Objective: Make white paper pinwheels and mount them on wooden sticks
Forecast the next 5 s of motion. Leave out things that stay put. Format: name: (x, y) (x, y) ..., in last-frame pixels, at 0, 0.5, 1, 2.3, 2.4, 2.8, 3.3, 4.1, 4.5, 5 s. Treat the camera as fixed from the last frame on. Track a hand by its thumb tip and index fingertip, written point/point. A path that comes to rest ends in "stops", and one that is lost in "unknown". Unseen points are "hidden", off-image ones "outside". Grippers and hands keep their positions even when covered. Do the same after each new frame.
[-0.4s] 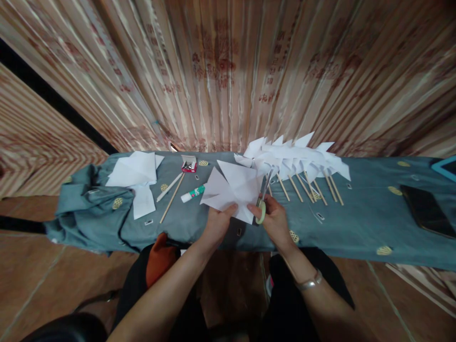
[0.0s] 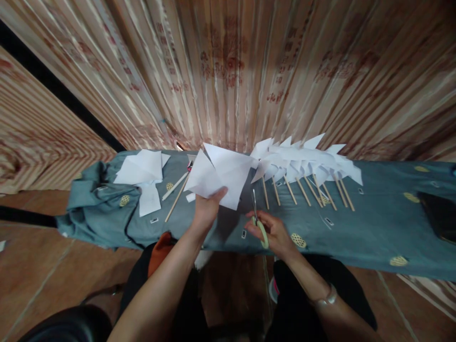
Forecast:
white paper square with diagonal cuts: (218, 176) (219, 177) (224, 179) (226, 180) (226, 180) (225, 179) (229, 181) (232, 184) (233, 184) (235, 186)
green-handled scissors: (258, 222) (247, 232) (248, 231) (248, 230) (248, 230) (248, 228) (248, 227) (251, 228) stops
left hand: (229, 187)/(218, 176) (229, 187)/(220, 181) (232, 189)/(223, 179) (233, 191)/(225, 183) (233, 191)/(225, 183) (229, 192)/(223, 184) (231, 195)/(227, 188) (235, 197)/(229, 190) (235, 199)/(228, 190) (237, 201)/(230, 191)
right hand: (246, 229)/(247, 220) (239, 243)/(238, 239) (239, 239)/(238, 237) (238, 240)/(239, 234) (238, 240)/(239, 234) (238, 240)/(240, 233) (238, 238)/(240, 231) stops

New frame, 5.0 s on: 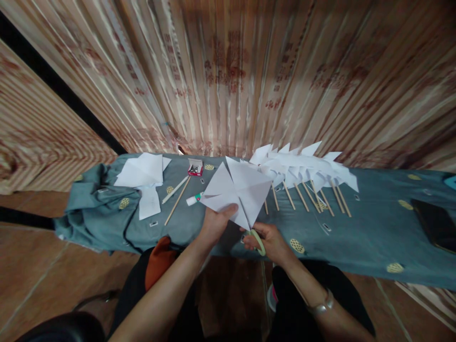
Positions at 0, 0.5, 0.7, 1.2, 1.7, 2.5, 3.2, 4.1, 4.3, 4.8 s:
white paper square with diagonal cuts: (236, 190) (237, 192) (237, 193) (235, 193) (216, 188) (231, 231) (227, 197) (202, 186) (205, 186) (209, 187)
green-handled scissors: (252, 232) (253, 231) (253, 231) (252, 232) (253, 241) (266, 209) (265, 200) (228, 243) (228, 240) (227, 239)
left hand: (237, 206)/(230, 195) (238, 207)/(231, 197) (239, 207)/(232, 199) (237, 207)/(230, 198) (221, 201)/(213, 188) (224, 244)/(222, 230) (222, 205)/(222, 196) (194, 189)/(193, 180) (198, 189)/(196, 182) (200, 191)/(200, 183)
right hand: (241, 240)/(241, 236) (240, 240)/(245, 240) (239, 240)/(246, 241) (239, 241)/(240, 237) (247, 255)/(247, 249) (254, 222)/(258, 212) (245, 203)/(250, 200) (215, 248)/(216, 252) (216, 246)/(216, 249) (215, 245)/(217, 247)

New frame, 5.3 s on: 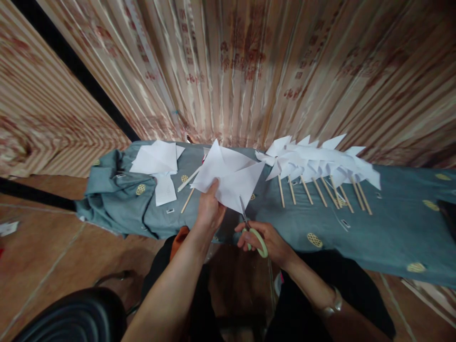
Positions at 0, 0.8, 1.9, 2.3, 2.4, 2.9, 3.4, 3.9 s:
white paper square with diagonal cuts: (227, 176) (226, 177) (229, 178) (231, 179) (231, 179) (235, 180) (236, 182) (238, 183)
left hand: (218, 179)/(217, 171) (216, 180)/(215, 172) (220, 182)/(219, 174) (223, 184)/(222, 175) (222, 184)/(222, 175) (224, 185)/(224, 176) (227, 186)/(224, 177) (230, 187)/(225, 178)

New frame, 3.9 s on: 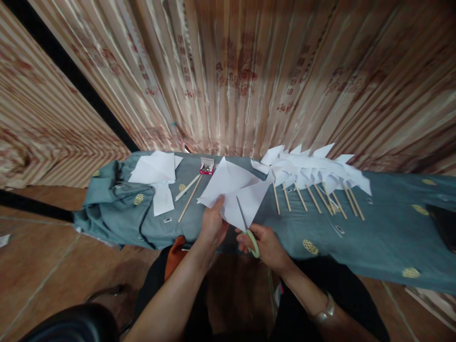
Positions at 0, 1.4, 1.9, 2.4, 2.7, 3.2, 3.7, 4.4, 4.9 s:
white paper square with diagonal cuts: (234, 191) (230, 194) (254, 207) stops
green-handled scissors: (247, 231) (289, 228) (305, 216) (306, 219) stops
green and white glue stick: hidden hidden (216, 194) (216, 194) (216, 194) (216, 194) (216, 194) (245, 209) (271, 210)
white glue stick cap: hidden hidden (204, 199) (204, 199) (204, 199) (204, 199) (204, 199) (228, 215) (219, 201)
left hand: (226, 195)/(222, 187) (226, 197)/(224, 190) (255, 203)/(254, 196) (249, 207)/(229, 183) (256, 211)/(270, 189) (236, 173)/(233, 167) (198, 204)/(198, 197) (235, 215)/(235, 210) (228, 205)/(229, 199)
right hand: (235, 236)/(236, 237) (285, 233)/(288, 220) (309, 226)/(315, 216) (306, 222)/(305, 215) (288, 236)/(277, 227) (251, 337)/(242, 334) (243, 276)/(237, 278) (245, 231)/(242, 221) (277, 203)/(267, 205)

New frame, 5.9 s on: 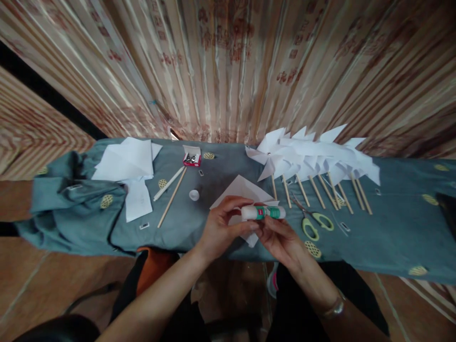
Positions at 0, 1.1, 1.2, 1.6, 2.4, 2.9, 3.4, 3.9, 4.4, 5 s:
green and white glue stick: (263, 213) (247, 209) (246, 209) (256, 208) (260, 183) (259, 188) (255, 188) (250, 189) (247, 193) (246, 202)
left hand: (258, 226)/(253, 205) (242, 206)/(240, 197) (242, 208)/(240, 198) (255, 218)/(251, 202) (251, 239)/(252, 217) (251, 240)/(251, 217) (251, 240)/(252, 217) (251, 241)/(253, 217) (250, 240)/(252, 218) (250, 240)/(250, 223)
right hand: (265, 219)/(262, 204) (262, 216)/(253, 221) (262, 216)/(253, 222) (271, 213)/(259, 210) (247, 192)/(253, 193) (246, 195)/(253, 198) (243, 197)/(250, 197) (239, 197)/(249, 200) (237, 201)/(246, 201) (237, 209)/(242, 204)

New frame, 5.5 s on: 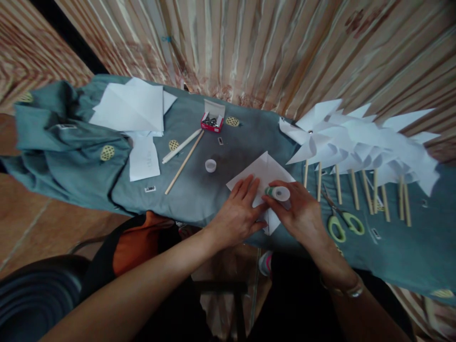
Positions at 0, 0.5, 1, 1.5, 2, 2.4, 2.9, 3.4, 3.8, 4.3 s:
green and white glue stick: (276, 193) (285, 199) (287, 195) (288, 189) (286, 182) (286, 179) (282, 179) (275, 182) (275, 186) (328, 176)
right hand: (266, 197)/(268, 188) (273, 202)/(272, 190) (275, 198)/(275, 187) (274, 194)/(275, 184) (272, 189)/(276, 180) (271, 187)/(275, 181) (266, 187)/(272, 184) (263, 190)/(269, 187) (265, 194)/(270, 192) (315, 177)/(315, 174)

